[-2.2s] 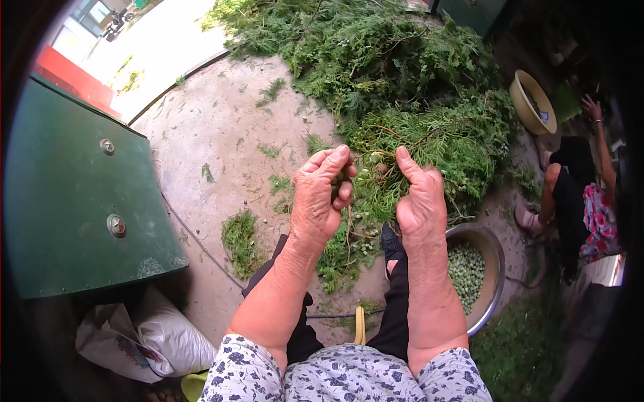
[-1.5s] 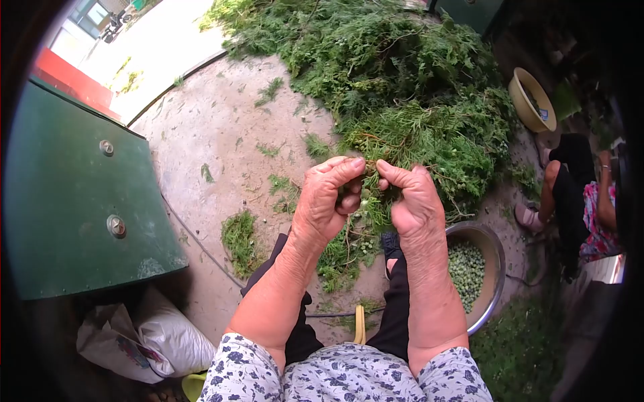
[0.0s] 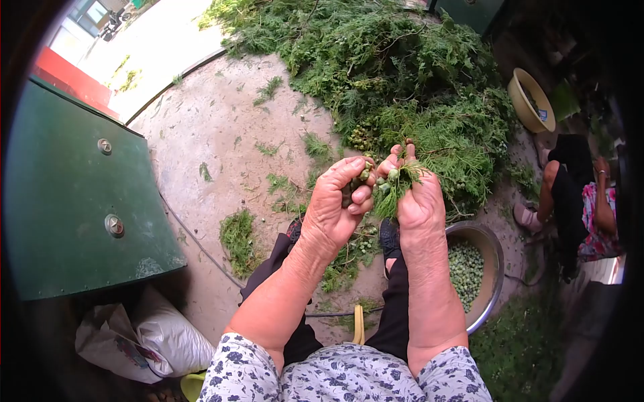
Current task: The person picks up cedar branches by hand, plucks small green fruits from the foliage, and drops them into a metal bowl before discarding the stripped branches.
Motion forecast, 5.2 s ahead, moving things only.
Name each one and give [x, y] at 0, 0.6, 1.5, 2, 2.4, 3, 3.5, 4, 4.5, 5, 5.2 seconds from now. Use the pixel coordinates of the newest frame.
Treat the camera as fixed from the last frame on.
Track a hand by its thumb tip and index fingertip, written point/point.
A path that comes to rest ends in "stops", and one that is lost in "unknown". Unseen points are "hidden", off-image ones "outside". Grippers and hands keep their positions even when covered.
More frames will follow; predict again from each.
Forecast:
leafy cedar branch: [408, 153] [407, 155] [409, 157] [413, 150] [415, 151] [418, 151] [420, 150] [420, 150] [401, 156] [351, 180] [334, 240]
handful of small green fruits: [353, 187] [355, 184] hidden hidden hidden hidden hidden [352, 190] [311, 171] [270, 173] [251, 174]
left hand: [356, 159]/[363, 164] [388, 179]/[384, 165] [381, 177]/[379, 178] [376, 171]/[377, 177] [387, 181]/[387, 188] [388, 188]/[388, 180] [400, 201]/[399, 194] [354, 165]/[365, 167] [307, 147]/[321, 142] [254, 141]/[270, 142] [231, 145]/[243, 147]
right hand: [402, 153]/[394, 146] [411, 149]/[398, 148] [405, 151]/[395, 166] [426, 141]/[412, 151] [424, 144]/[411, 151] [424, 143]/[407, 152] [431, 145]/[413, 155] [434, 139]/[406, 143] [402, 145]/[390, 146] [353, 188]/[355, 186] [334, 254]/[338, 247]

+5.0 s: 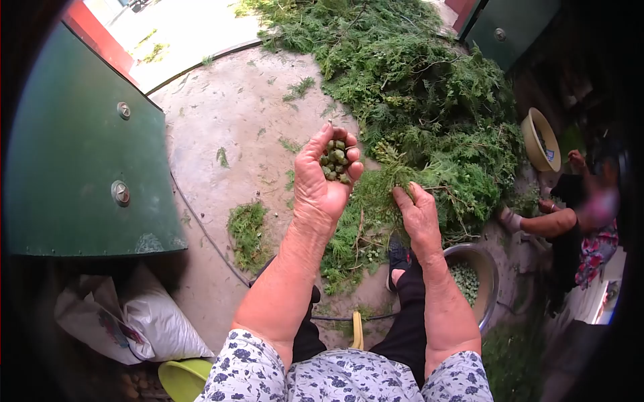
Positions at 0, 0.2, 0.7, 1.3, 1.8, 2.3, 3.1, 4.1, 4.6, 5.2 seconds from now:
leafy cedar branch: [394, 183] [358, 240] hidden hidden hidden hidden hidden hidden hidden hidden
handful of small green fruits: [335, 161] [313, 158] [290, 155] [386, 202] [422, 205] [478, 289] hidden hidden hidden hidden
forked woody cedar branch with a leafy tip: [358, 234] [358, 234] [358, 234] [358, 234] [358, 234] [358, 234] [358, 234] [380, 201] [418, 188] [406, 187]
left hand: [326, 127]/[341, 132] [298, 126]/[310, 131] [273, 130]/[283, 127] [393, 170]/[413, 168] [332, 137]/[376, 141] [316, 130]/[335, 138] [270, 138]/[285, 138] [313, 148]/[321, 148] [332, 155]/[333, 168] [366, 166]/[353, 159]
right hand: [397, 190]/[396, 189] [357, 253]/[361, 247] [400, 61]/[386, 54] [406, 170]/[385, 162] [443, 175]/[418, 179] [486, 272]/[480, 276] [371, 199]/[369, 198] [372, 209]/[368, 211] [431, 166]/[416, 166] [426, 173]/[409, 171]

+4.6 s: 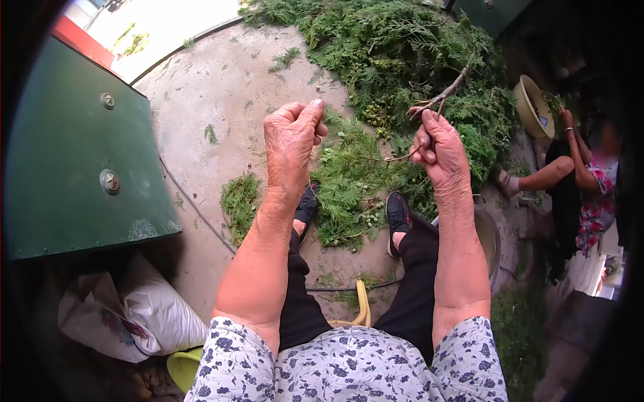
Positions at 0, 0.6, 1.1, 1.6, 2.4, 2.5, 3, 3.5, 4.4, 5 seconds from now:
forked woody cedar branch with a leafy tip: [415, 136] [402, 132] [376, 152] [388, 139] [368, 123] [368, 124] [365, 123] [372, 124] [389, 129] [383, 119]
left hand: [321, 100]/[324, 116] [357, 110]/[343, 106] [336, 98]/[331, 101] [345, 103]/[336, 102] [382, 131]/[381, 123] [383, 127]/[379, 122] [373, 115]/[366, 119] [385, 119]/[378, 118] [409, 140]/[402, 136] [397, 124]/[396, 126]
right hand: [426, 110]/[410, 112] [422, 115]/[404, 114] [389, 122]/[379, 160] [403, 121]/[398, 167] [391, 120]/[388, 125] [401, 117]/[390, 125] [399, 129]/[394, 117] [403, 127]/[395, 120] [412, 122]/[408, 116] [424, 113]/[418, 103]

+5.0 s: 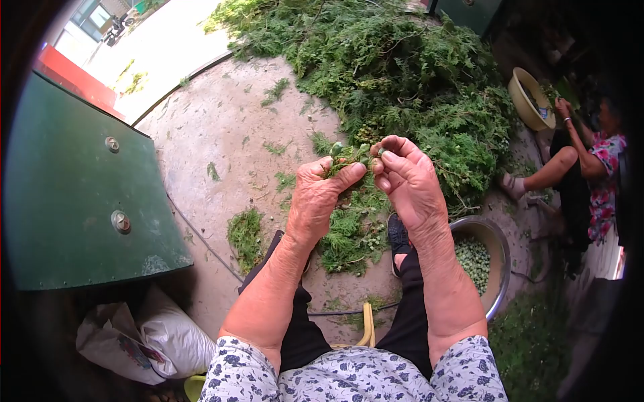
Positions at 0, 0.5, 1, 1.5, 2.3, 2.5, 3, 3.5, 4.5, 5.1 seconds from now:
forked woody cedar branch with a leafy tip: [347, 163] [352, 171] [344, 165] [348, 176] [327, 190] [323, 191] [323, 191] [324, 192] [303, 185] [309, 205]
a few small green fruits: [382, 153] [384, 157] [385, 162] [392, 165] hidden hidden hidden hidden hidden hidden
left hand: [359, 166]/[361, 167] [366, 176]/[365, 177] [357, 163]/[360, 168] [361, 172]/[354, 169] [343, 187]/[345, 179] [343, 186]/[345, 181] [343, 184]/[345, 175] [343, 186]/[342, 171] [290, 128]/[292, 137] [262, 139]/[291, 149]
right hand: [389, 149]/[384, 138] [376, 154]/[376, 159] [370, 163]/[368, 160] [402, 138]/[392, 141] [380, 155]/[373, 150] [364, 170]/[362, 170] [366, 171]/[363, 166] [352, 183]/[349, 176] [459, 187]/[457, 201] [446, 226]/[445, 221]

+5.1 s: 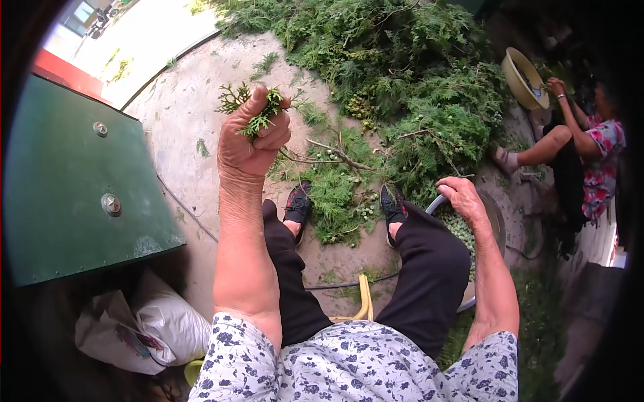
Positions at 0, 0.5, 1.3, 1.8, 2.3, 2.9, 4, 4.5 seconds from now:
forked woody cedar branch with a leafy tip: [302, 156] [293, 161] [302, 149] [340, 227] hidden hidden hidden hidden
thin cedar branch with spreading foliage: [337, 159] [337, 159] [337, 159] [337, 159] [337, 159] [337, 159] [311, 133] [341, 136]
left hand: [254, 90]/[283, 99] [184, 106]/[205, 107] [176, 114]/[175, 109] [164, 127]/[164, 122] [162, 129]/[162, 125] [168, 131]/[171, 127] [230, 115]/[229, 107] [302, 140]/[295, 108]
right hand: [442, 189]/[440, 185] [357, 184]/[356, 171] [368, 169]/[367, 171] [377, 215]/[378, 207] outside [307, 199]/[306, 189] [365, 123]/[361, 120] [377, 118]/[372, 118]

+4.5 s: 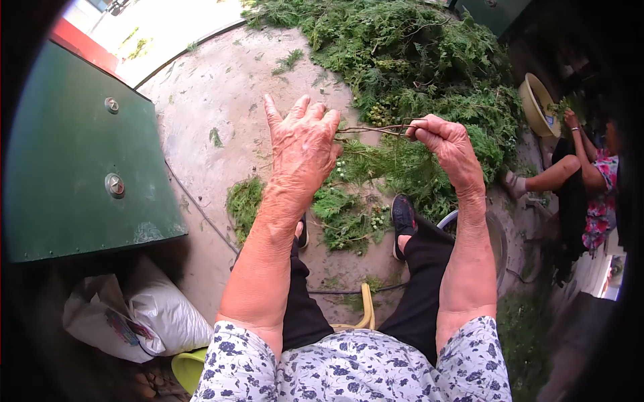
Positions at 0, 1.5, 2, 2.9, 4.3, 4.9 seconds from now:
thin cedar branch with spreading foliage: [382, 146] [374, 124] [396, 123] [336, 123] [345, 121] [349, 122]
left hand: [335, 143]/[333, 110] [376, 132]/[376, 144] [415, 167]/[409, 201] [370, 121]/[368, 122] [390, 145]/[388, 138] [392, 152]/[392, 146]
right hand: [416, 132]/[410, 131] [390, 133]/[389, 137] [412, 126]/[412, 130] [380, 141]/[375, 145] [389, 140]/[390, 125] [387, 139]/[385, 133]

